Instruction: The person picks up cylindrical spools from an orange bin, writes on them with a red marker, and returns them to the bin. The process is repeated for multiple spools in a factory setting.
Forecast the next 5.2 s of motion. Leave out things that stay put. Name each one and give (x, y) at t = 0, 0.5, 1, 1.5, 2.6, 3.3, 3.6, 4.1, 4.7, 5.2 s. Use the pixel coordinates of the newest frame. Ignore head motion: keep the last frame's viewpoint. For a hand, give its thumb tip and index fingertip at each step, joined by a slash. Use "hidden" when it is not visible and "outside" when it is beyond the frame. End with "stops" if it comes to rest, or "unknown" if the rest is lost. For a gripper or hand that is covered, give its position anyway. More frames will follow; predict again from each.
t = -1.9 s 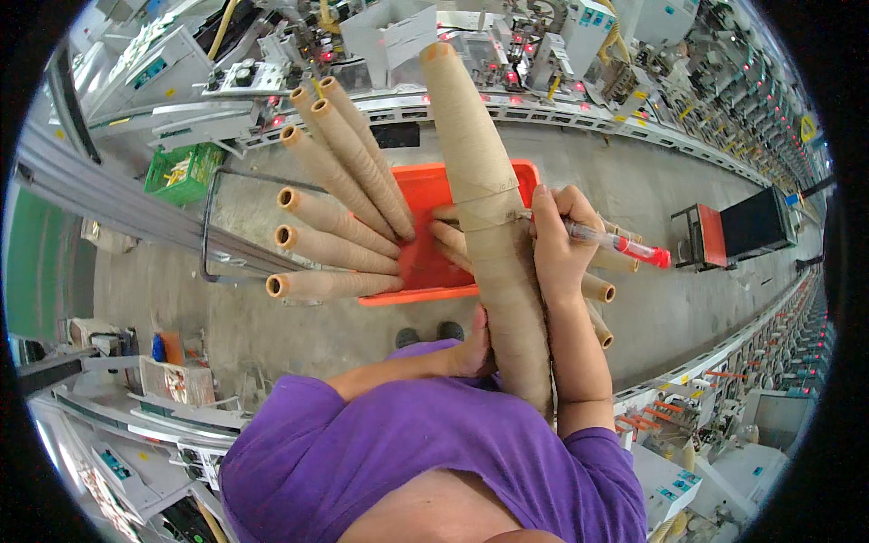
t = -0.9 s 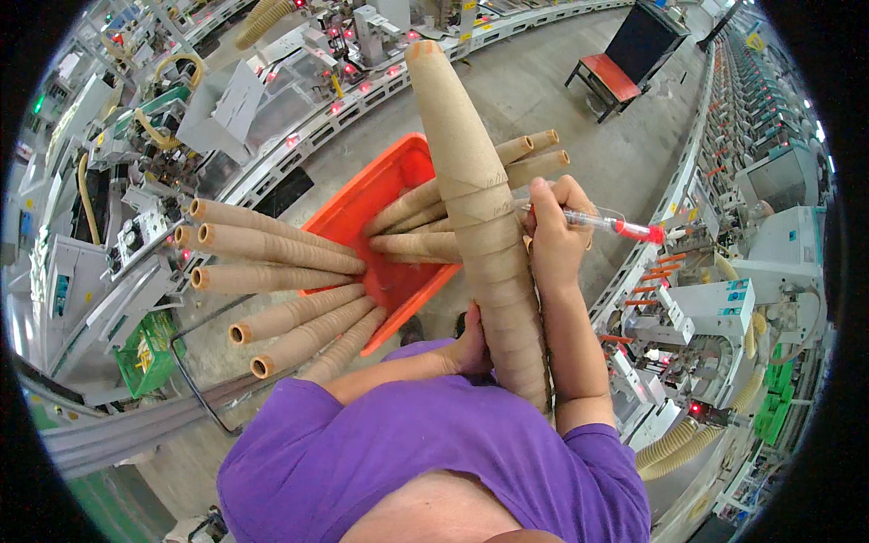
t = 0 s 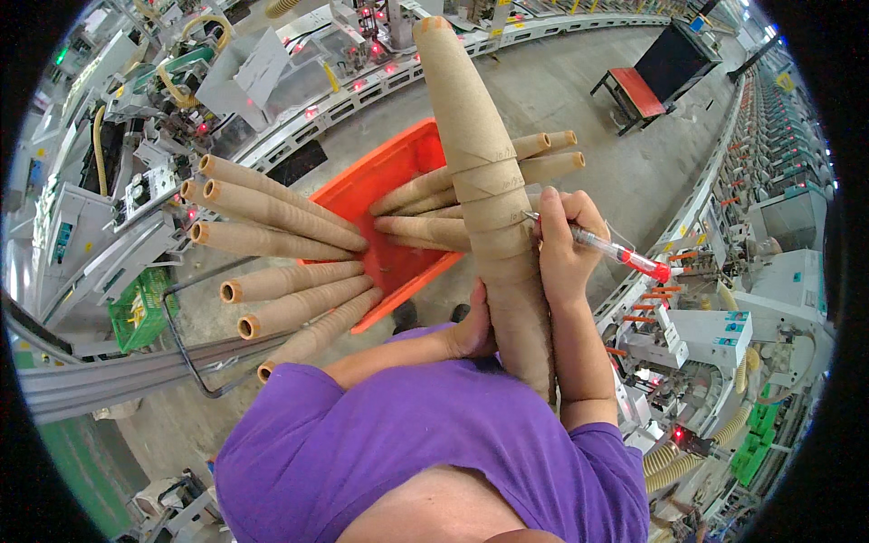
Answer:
long stack of cardboard cone spools: (496, 217) (492, 221) (489, 227) (493, 230) (492, 231) (497, 235) (498, 236) (496, 237) (498, 243) (500, 244)
red marker pen: (604, 246) (602, 243) (604, 263) (594, 294) (602, 270) (594, 299) (596, 294) (599, 286) (588, 321) (594, 316)
right hand: (546, 190)/(552, 226) (544, 196)/(549, 231) (548, 206)/(556, 243) (537, 237)/(549, 272) (550, 222)/(558, 257) (541, 249)/(548, 278) (550, 245)/(552, 275) (553, 243)/(558, 274) (537, 273)/(547, 301) (548, 268)/(552, 296)

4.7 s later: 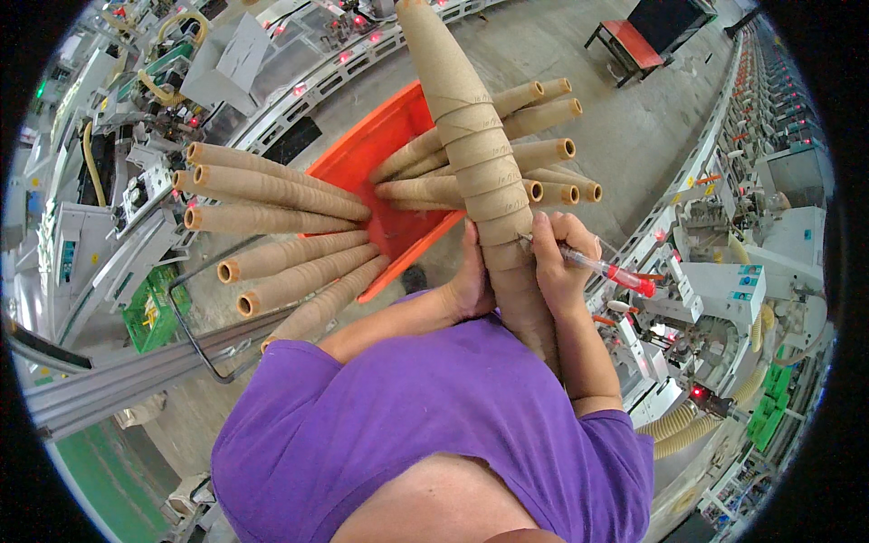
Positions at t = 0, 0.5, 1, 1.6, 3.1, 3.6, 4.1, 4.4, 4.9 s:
red marker pen: (595, 266) (601, 261) (604, 258) (596, 248) (597, 240) (592, 272) (597, 264) (596, 260) (600, 255)
left hand: (462, 216)/(535, 220) (459, 216)/(537, 222) (457, 217)/(537, 226) (447, 191)/(526, 194) (436, 194)/(515, 190) (434, 188)/(510, 195) (435, 189)/(512, 195) (433, 190)/(510, 193) (431, 184)/(506, 181)
right hand: (535, 217)/(549, 246) (547, 212)/(554, 242) (551, 212)/(556, 243) (530, 211)/(540, 235) (537, 197)/(543, 223) (526, 229)/(537, 251) (539, 219)/(547, 247) (539, 218)/(549, 249) (544, 214)/(552, 244)

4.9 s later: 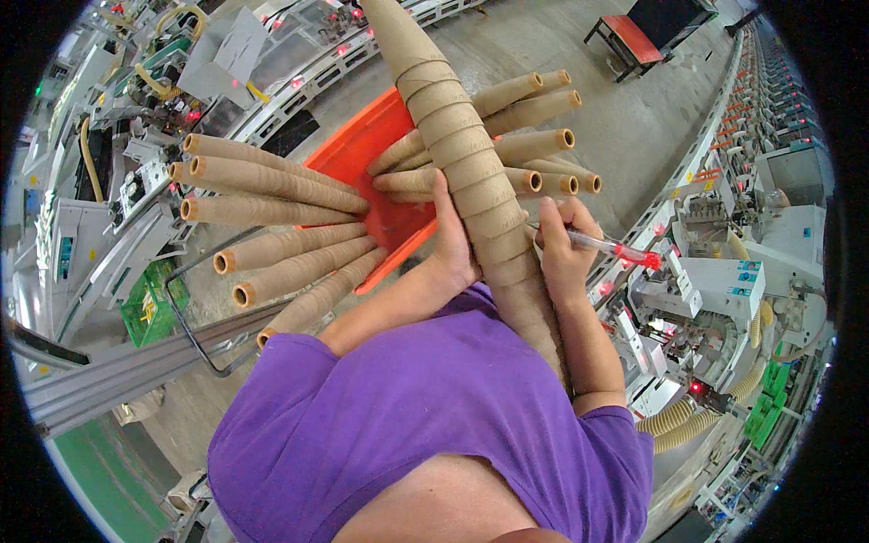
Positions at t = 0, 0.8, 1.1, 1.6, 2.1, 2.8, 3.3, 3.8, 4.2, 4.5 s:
red marker pen: (600, 244) (588, 260) (591, 254) (595, 247) (601, 252) (590, 268) (593, 258) (598, 249) (577, 271) (579, 268)
left hand: (429, 172)/(504, 169) (405, 155)/(490, 165) (409, 155)/(491, 153) (410, 155)/(496, 164) (404, 155)/(492, 166) (403, 154)/(489, 167) (402, 154)/(489, 166) (401, 144)/(484, 158) (401, 122)/(471, 125) (399, 125)/(472, 128)
right hand: (543, 202)/(552, 233) (521, 213)/(534, 242) (529, 209)/(541, 239) (538, 206)/(548, 239) (540, 213)/(550, 243) (527, 227)/(539, 253) (531, 222)/(546, 251) (538, 214)/(546, 242) (515, 228)/(532, 255) unknown

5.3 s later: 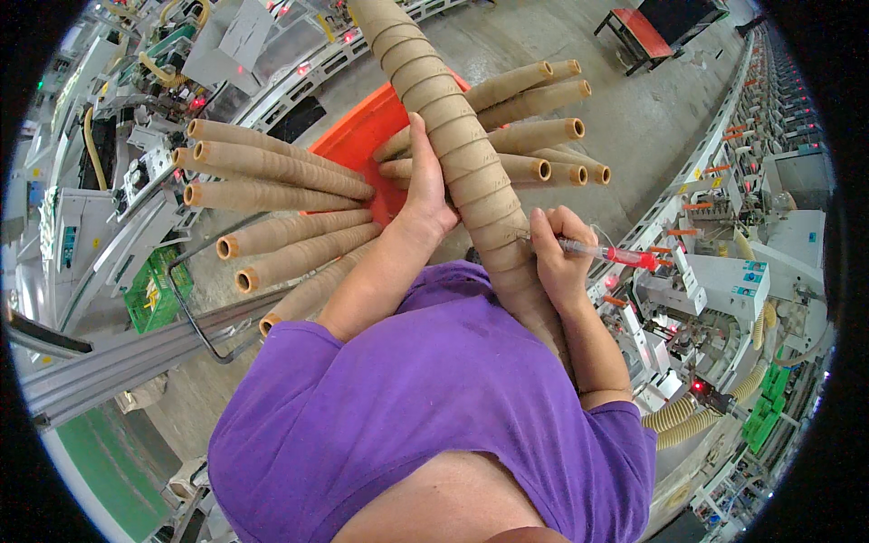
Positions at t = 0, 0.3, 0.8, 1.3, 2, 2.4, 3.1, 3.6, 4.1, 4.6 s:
long stack of cardboard cone spools: (471, 166) (472, 168) (468, 168) (468, 166) (467, 167) (464, 165) (454, 167) stops
red marker pen: (595, 250) (597, 256) (592, 260) (596, 252) (598, 236) (590, 255) (591, 255) (592, 248) (595, 229) (584, 253)
left hand: (406, 113)/(477, 129) (402, 110)/(476, 125) (392, 100)/(465, 113) (392, 104)/(461, 116) (390, 106)/(460, 116) (377, 92)/(450, 99) (369, 100)/(440, 107) (368, 102)/(438, 109) (360, 90)/(435, 94) (399, 106)/(456, 119)
right hand: (535, 212)/(547, 240) (539, 209)/(551, 237) (527, 221)/(541, 247) (536, 214)/(548, 241) (541, 208)/(554, 237) (525, 221)/(540, 247) (528, 218)/(541, 245) (531, 216)/(545, 244) (554, 200)/(560, 227) (510, 217)/(525, 240)

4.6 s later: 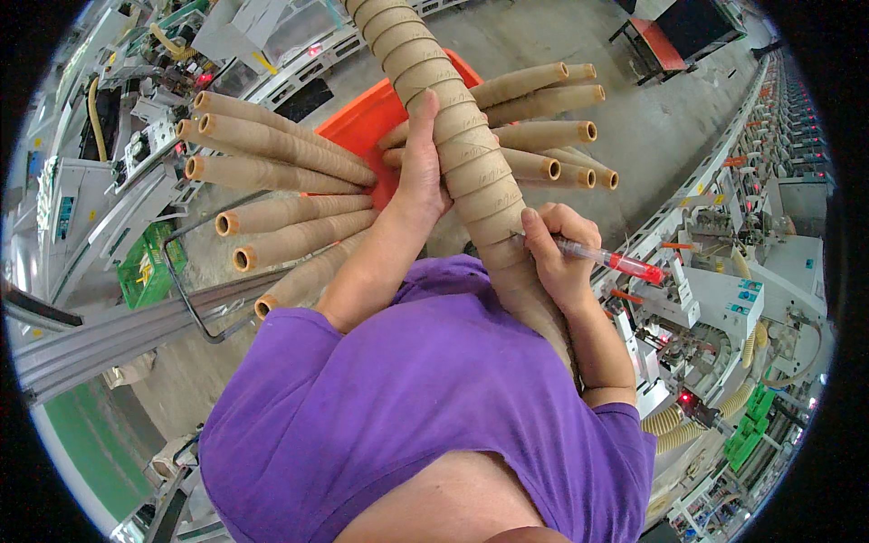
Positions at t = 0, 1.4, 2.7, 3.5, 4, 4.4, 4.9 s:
red marker pen: (593, 255) (606, 235) (601, 254) (593, 265) (599, 259) (604, 252) (604, 249)
left hand: (419, 91)/(475, 110) (428, 88)/(475, 111) (413, 81)/(459, 98) (399, 74)/(447, 90) (399, 73)/(444, 90) (401, 72)/(445, 87) (399, 72)/(450, 96)
right hand: (523, 213)/(536, 237) (548, 196)/(555, 226) (540, 212)/(552, 240) (532, 231)/(549, 256) (541, 221)/(554, 250) (544, 216)/(556, 245) (547, 215)/(554, 245)

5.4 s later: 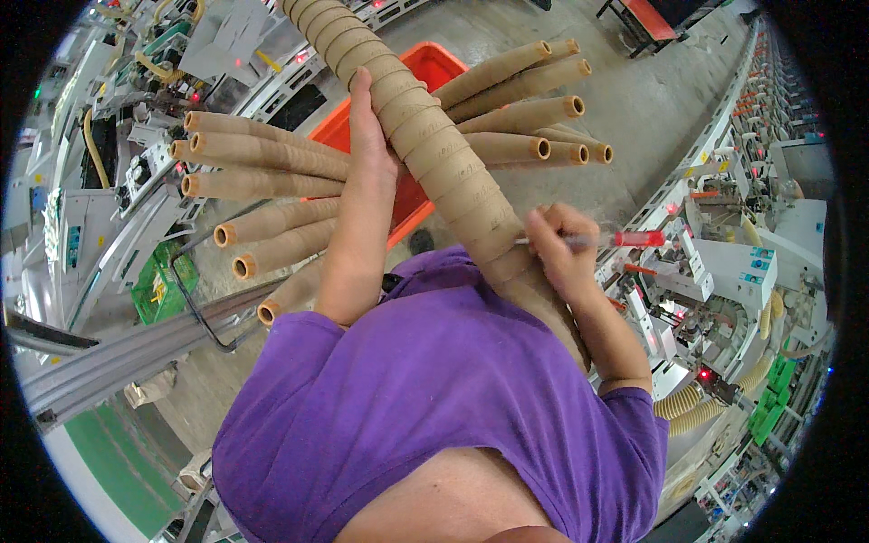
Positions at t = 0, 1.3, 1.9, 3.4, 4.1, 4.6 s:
red marker pen: (595, 240) (594, 236) (592, 264) (599, 257) (597, 253) (600, 245)
left hand: (357, 69)/(409, 77) (357, 71)/(404, 80) (358, 68)/(404, 78) (341, 69)/(388, 74) (333, 72)/(380, 75) (332, 75)/(379, 77)
right hand: (528, 210)/(542, 235) (531, 210)/(545, 237) (526, 235)/(545, 260) (536, 235)/(553, 262) (537, 229)/(549, 256) (540, 225)/(554, 254)

